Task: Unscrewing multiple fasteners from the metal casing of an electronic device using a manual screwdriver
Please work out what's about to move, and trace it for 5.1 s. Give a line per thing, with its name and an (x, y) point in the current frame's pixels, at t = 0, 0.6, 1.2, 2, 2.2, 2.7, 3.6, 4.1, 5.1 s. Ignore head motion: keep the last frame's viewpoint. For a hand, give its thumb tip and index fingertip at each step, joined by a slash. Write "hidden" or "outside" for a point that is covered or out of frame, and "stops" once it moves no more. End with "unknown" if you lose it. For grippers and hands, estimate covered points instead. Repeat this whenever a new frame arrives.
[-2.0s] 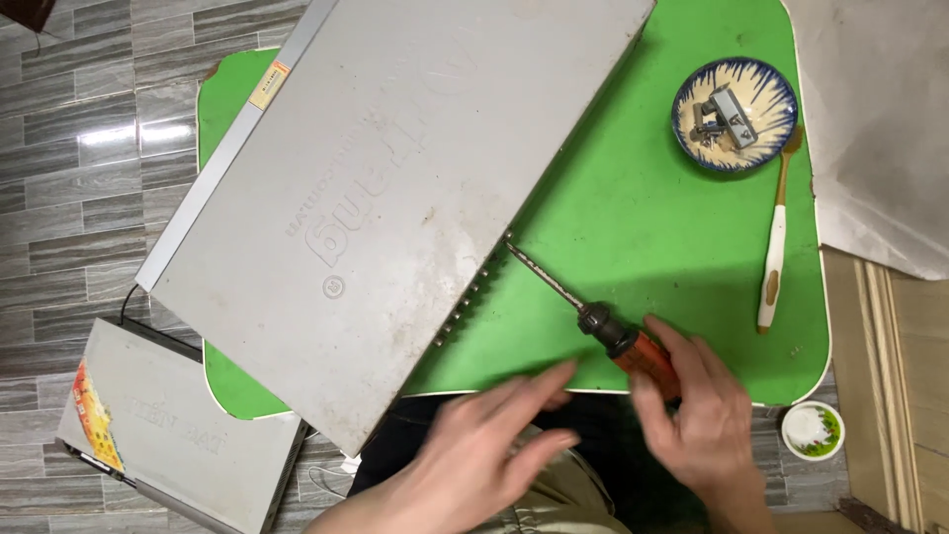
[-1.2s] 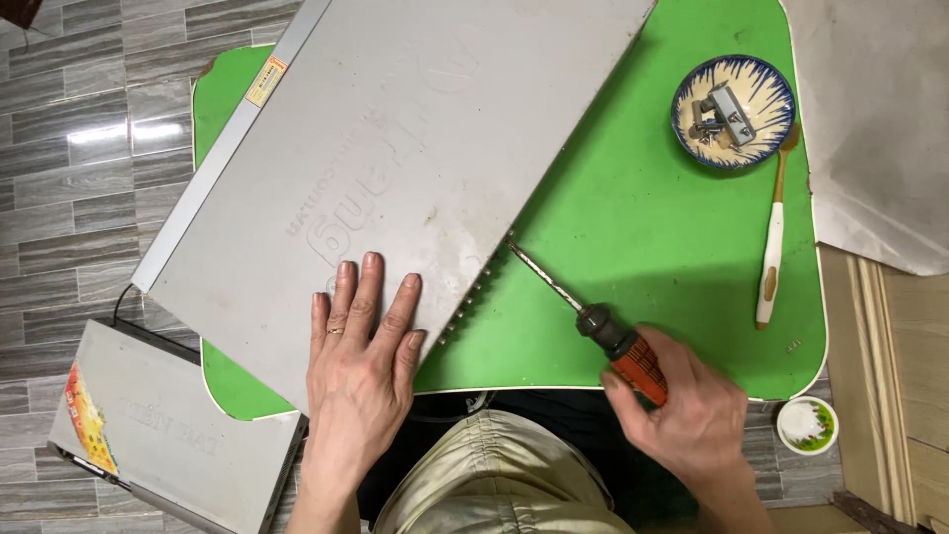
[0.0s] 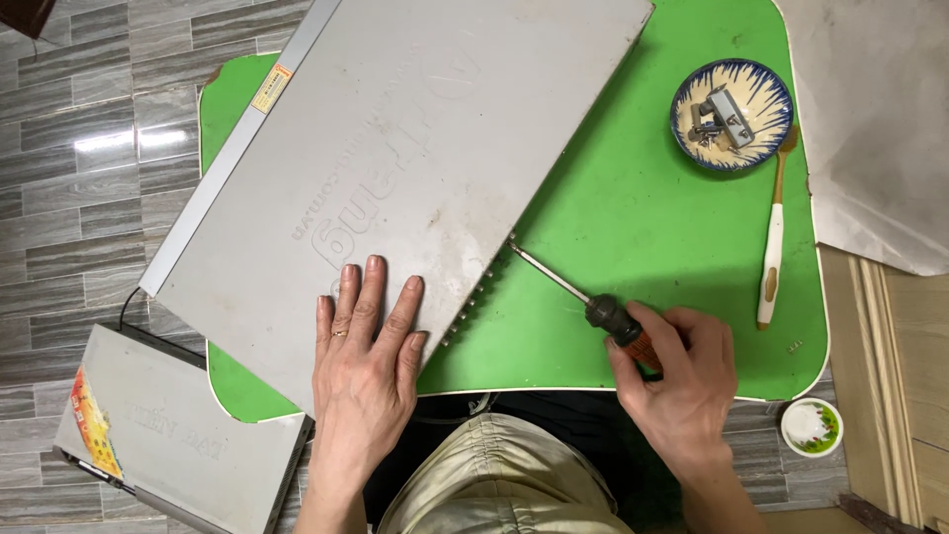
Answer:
right hand: (620, 336)/(635, 309) (621, 338)/(633, 307) (621, 340)/(632, 309) (620, 339)/(632, 312) (619, 341)/(633, 312) (617, 341)/(637, 313) (624, 354)/(654, 319) (633, 364)/(665, 332) (629, 360)/(656, 329)

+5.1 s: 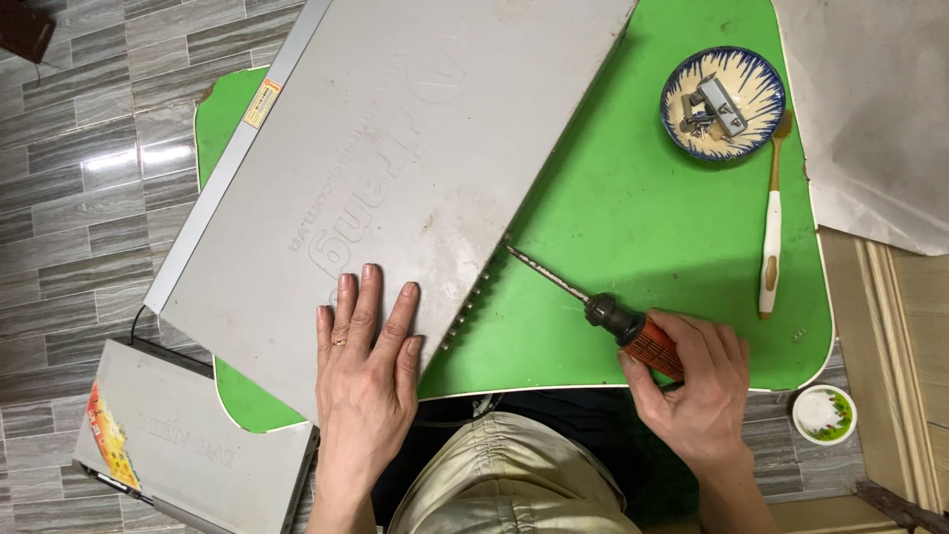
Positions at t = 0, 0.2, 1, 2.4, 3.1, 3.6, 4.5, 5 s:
screwdriver with orange and black handle: (612, 317) (612, 317) (610, 323) (641, 319) (614, 321) (611, 321) (540, 379) (610, 332)
left hand: (414, 339)/(414, 287) (414, 340)/(413, 288) (414, 339)/(413, 287) (415, 341)/(411, 287) (431, 352)/(420, 295) (431, 352)/(419, 295) (430, 380)/(430, 315) (419, 384)/(428, 351)
right hand: (628, 354)/(653, 322) (624, 354)/(651, 322) (618, 354)/(653, 326) (633, 357)/(662, 326) (628, 357)/(635, 317) (625, 354)/(632, 315) (551, 409)/(563, 357) (618, 363)/(628, 319)

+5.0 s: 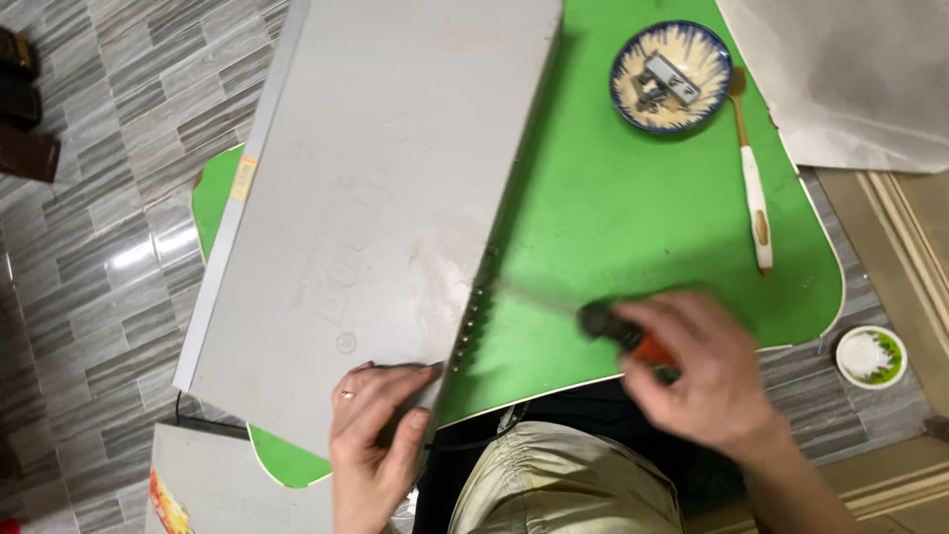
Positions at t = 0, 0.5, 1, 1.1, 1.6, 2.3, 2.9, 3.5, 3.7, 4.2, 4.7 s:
screwdriver with orange and black handle: (608, 323) (620, 288) (623, 284) (622, 284) (620, 283) (614, 284) (604, 290) (605, 285) (605, 285) (603, 296) (607, 289)
left hand: (428, 413)/(433, 378) (433, 234)/(429, 177) (454, 224)/(448, 169) stops
right hand: (623, 353)/(622, 307) (641, 319)/(635, 272) (644, 311)/(635, 267) (643, 311)/(634, 267) (642, 308)/(633, 266) (637, 315)/(632, 268) (617, 314)/(624, 277) (607, 301)/(643, 277) (601, 311)/(640, 278) (617, 337)/(626, 288) (629, 325)/(626, 275)

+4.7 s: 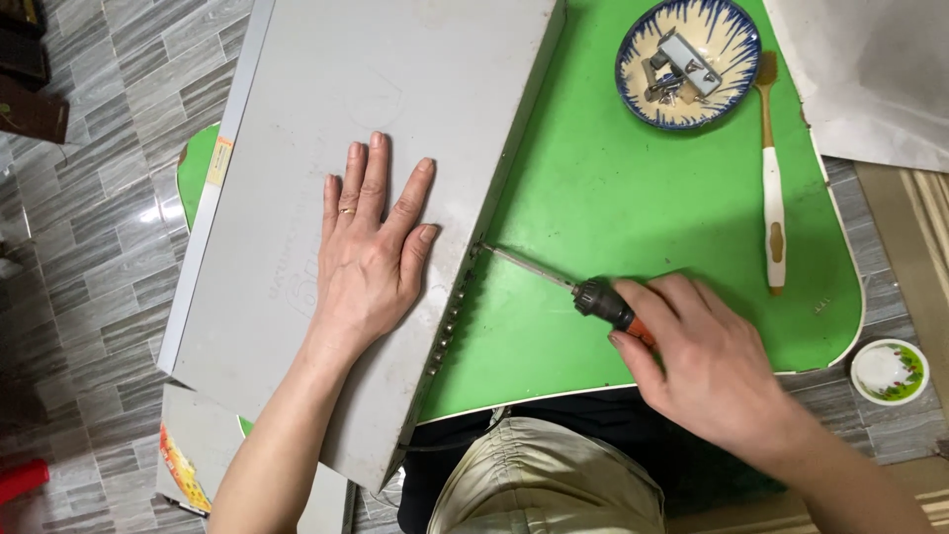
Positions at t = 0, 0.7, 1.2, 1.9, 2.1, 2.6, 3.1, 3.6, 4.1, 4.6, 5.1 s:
screwdriver with orange and black handle: (599, 300) (605, 291) (599, 302) (611, 288) (610, 291) (609, 293) (609, 294) (613, 283) (615, 291) (614, 290) (621, 280)
right hand: (619, 340)/(621, 286) (630, 330)/(639, 284) (620, 320)/(621, 298) (632, 310)/(644, 275) (614, 317)/(649, 276) (633, 318)/(645, 288) (621, 336)/(649, 271) (651, 308)/(661, 270) (653, 328)/(689, 287) (686, 312)/(703, 289) (720, 298)/(706, 287)

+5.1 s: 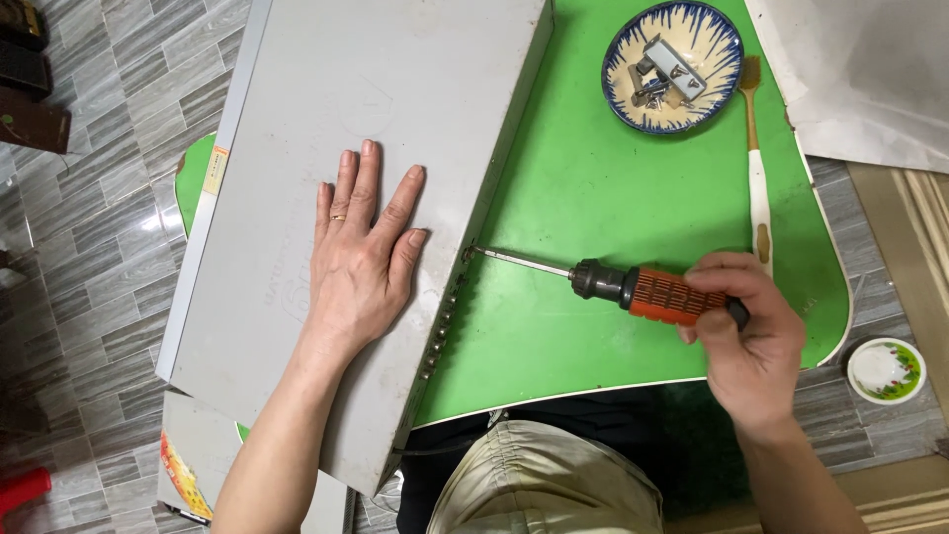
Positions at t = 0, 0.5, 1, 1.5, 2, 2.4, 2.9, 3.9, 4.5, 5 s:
screwdriver with orange and black handle: (611, 283) (611, 275) (616, 267) (611, 281) (608, 286) (600, 292) (610, 293) (603, 298) (468, 293) (410, 310)
left hand: (420, 230)/(418, 172) (418, 231)/(415, 173) (420, 230)/(418, 172) (419, 229)/(416, 171) (419, 229)/(416, 172) (422, 231)/(418, 173) (420, 231)/(418, 173) (466, 280)/(412, 172) (424, 283)/(456, 243) (387, 256)/(424, 294)
right hand: (707, 300)/(694, 289) (685, 310)/(694, 265) (699, 288)/(701, 252) (661, 313)/(681, 277) (655, 321)/(665, 264) (638, 317)/(633, 279) (655, 311)/(645, 287) (629, 343)/(623, 291) (474, 343)/(495, 286) (497, 260)/(495, 253)

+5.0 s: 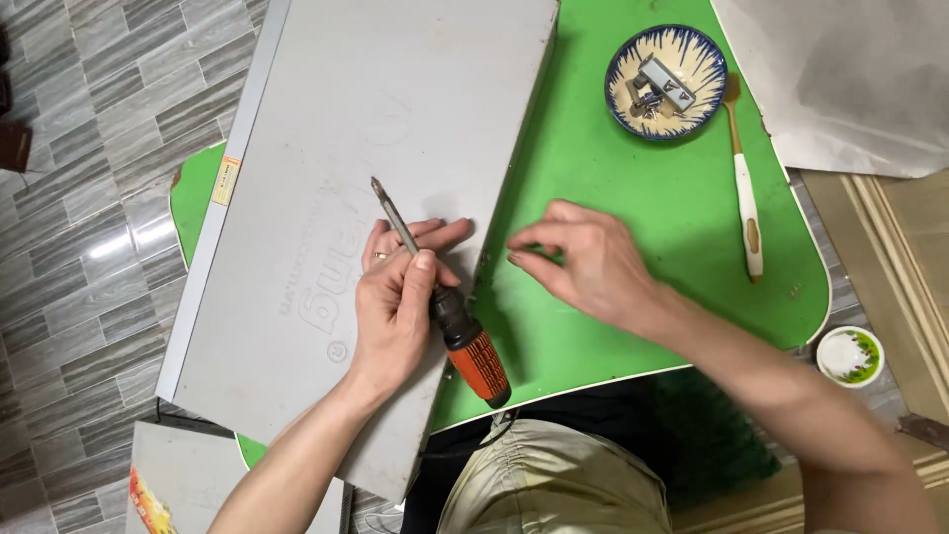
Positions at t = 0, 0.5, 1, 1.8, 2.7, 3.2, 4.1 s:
screwdriver with orange and black handle: (446, 304) (442, 310) (442, 307) (544, 319) (610, 288) stops
left hand: (426, 251)/(457, 289) (423, 252)/(452, 294) (424, 252)/(452, 296) (479, 295)/(505, 248) (484, 242)/(431, 220) stops
right hand: (518, 258)/(516, 251) (497, 253)/(494, 246) (495, 252)/(492, 251) (570, 381)/(561, 316) (643, 312)/(619, 267) stops

